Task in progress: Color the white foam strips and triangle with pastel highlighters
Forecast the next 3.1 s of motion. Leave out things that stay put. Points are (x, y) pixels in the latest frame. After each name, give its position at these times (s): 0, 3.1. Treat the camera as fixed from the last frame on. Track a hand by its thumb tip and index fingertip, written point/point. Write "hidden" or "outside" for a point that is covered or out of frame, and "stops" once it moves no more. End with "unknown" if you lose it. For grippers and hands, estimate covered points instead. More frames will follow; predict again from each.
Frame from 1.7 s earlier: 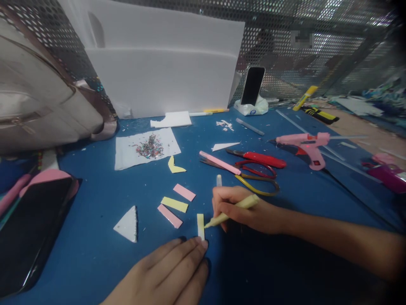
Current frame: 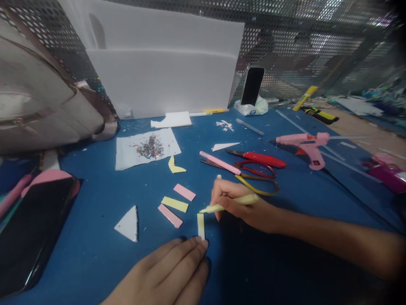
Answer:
yellow highlighter: (231, 203) (238, 198)
right hand: (215, 201)/(221, 215) (223, 195)/(213, 198)

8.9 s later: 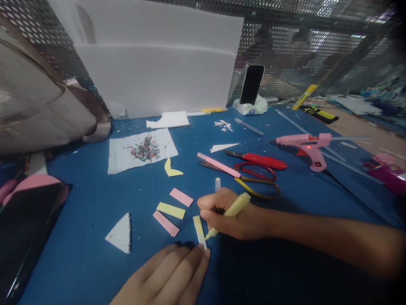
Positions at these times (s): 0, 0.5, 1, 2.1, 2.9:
right hand: (200, 218)/(224, 220) (199, 217)/(221, 221) (197, 218)/(219, 222) (199, 221)/(223, 227) (198, 224)/(220, 227)

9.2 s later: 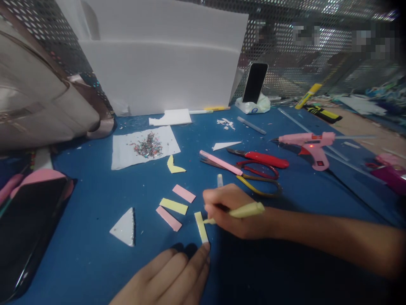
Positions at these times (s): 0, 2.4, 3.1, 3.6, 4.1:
yellow highlighter: (237, 213) (239, 222) (238, 221) (238, 219) (235, 216)
right hand: (207, 211)/(223, 217) (208, 231)/(225, 228) (208, 234)/(225, 231) (206, 230)/(225, 231) (205, 222)/(221, 226)

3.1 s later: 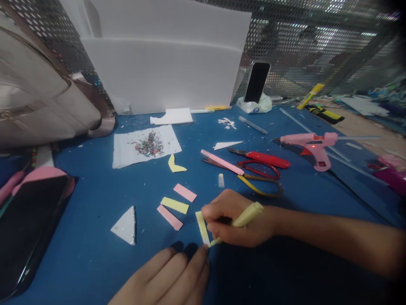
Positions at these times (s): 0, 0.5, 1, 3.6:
right hand: (209, 233)/(226, 231) (208, 229)/(226, 230) (206, 221)/(223, 226) (211, 227)/(229, 226)

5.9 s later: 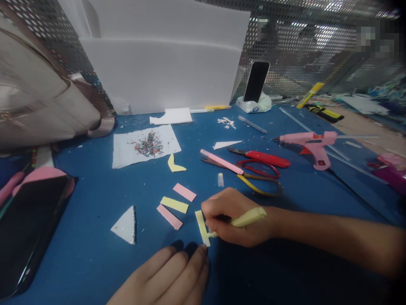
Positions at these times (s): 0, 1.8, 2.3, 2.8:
yellow highlighter: (240, 222) (241, 219) (237, 211) (234, 212)
right hand: (209, 228)/(225, 227) (210, 221)/(225, 225) (206, 212)/(223, 219) (204, 208)/(219, 213)

